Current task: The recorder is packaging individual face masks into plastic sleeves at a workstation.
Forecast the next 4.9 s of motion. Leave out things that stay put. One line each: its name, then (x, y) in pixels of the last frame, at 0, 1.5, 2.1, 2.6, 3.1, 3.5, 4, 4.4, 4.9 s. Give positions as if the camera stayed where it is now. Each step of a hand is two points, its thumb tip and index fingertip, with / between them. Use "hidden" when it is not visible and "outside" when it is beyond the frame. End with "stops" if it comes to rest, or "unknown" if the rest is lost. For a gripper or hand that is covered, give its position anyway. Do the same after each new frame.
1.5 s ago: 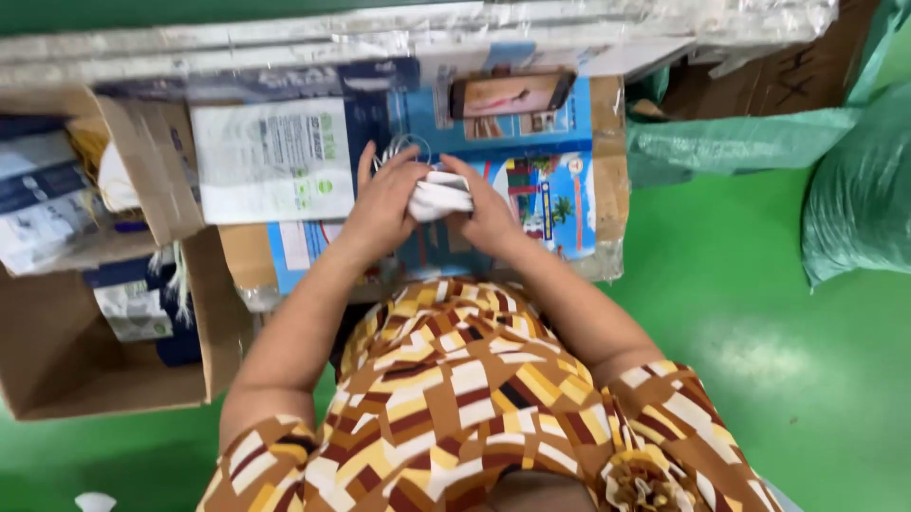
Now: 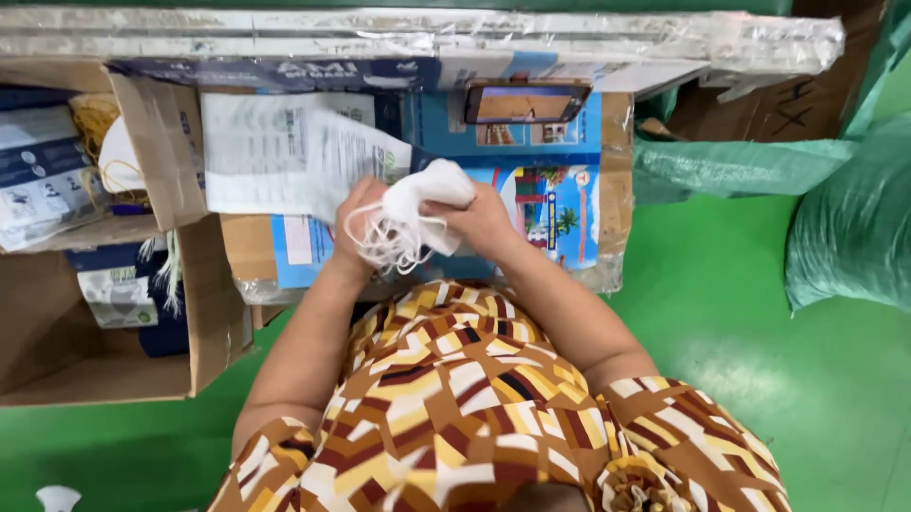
white and navy mask sleeve: (363, 171) (419, 247) (408, 245) outside stops
stack of white face masks: hidden hidden hidden hidden outside outside (263, 87) (372, 142) (441, 198)
pile of empty mask sleeves: (285, 154) (285, 154) (285, 154) (285, 153) (295, 149) (266, 151) stops
left hand: (399, 204)/(388, 203) (417, 218)/(413, 209) (400, 208)/(398, 205) (347, 187)/(288, 154) (290, 191)/(234, 179) (215, 70)/(90, 7) outside (325, 165)/(324, 131) (426, 232)/(412, 146)
right hand: (431, 212)/(433, 196) (433, 227)/(430, 212) (439, 226)/(449, 219) (495, 157)/(493, 131) (422, 214)/(417, 190) (426, 209)/(423, 192) (432, 204)/(429, 191) (458, 183)/(434, 158) (459, 215)/(472, 161)

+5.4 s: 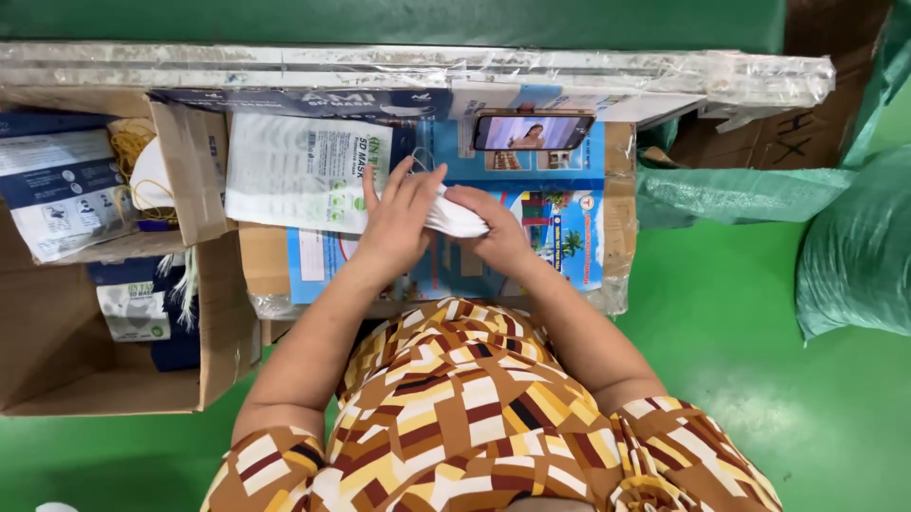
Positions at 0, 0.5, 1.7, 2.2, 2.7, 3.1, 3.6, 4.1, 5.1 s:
stack of white face masks: (453, 212) (599, 294) (424, 227) (439, 204) hidden hidden hidden hidden hidden
white and navy mask sleeve: (325, 174) (323, 165) (366, 195) (360, 203) (405, 264) (406, 270) (416, 271) (409, 263) hidden
left hand: (435, 231)/(450, 175) (400, 197)/(391, 167) (425, 229)/(414, 220) (416, 218)/(409, 216) (420, 218)/(417, 219) (419, 232)/(414, 224) (425, 242)/(423, 236) (414, 234)/(407, 229) (298, 195)/(262, 158)
right hand: (453, 238)/(449, 199) (499, 242)/(492, 232) (434, 237)/(442, 214) (434, 238)/(428, 224) (442, 267)/(431, 253) (437, 249)/(435, 230) (434, 249)/(435, 238) (443, 251)/(451, 243) (474, 201)/(475, 193)

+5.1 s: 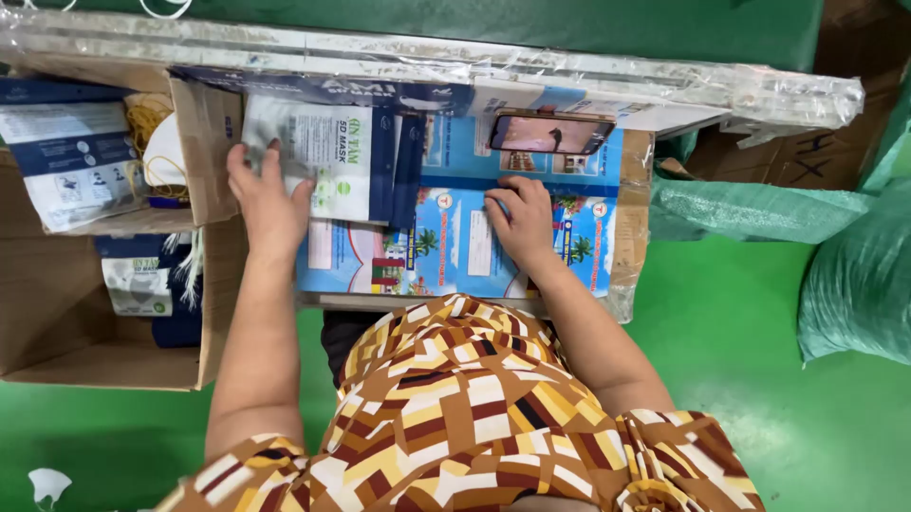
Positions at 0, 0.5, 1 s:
left hand: (312, 184)/(279, 145) (324, 139)/(287, 97) unknown

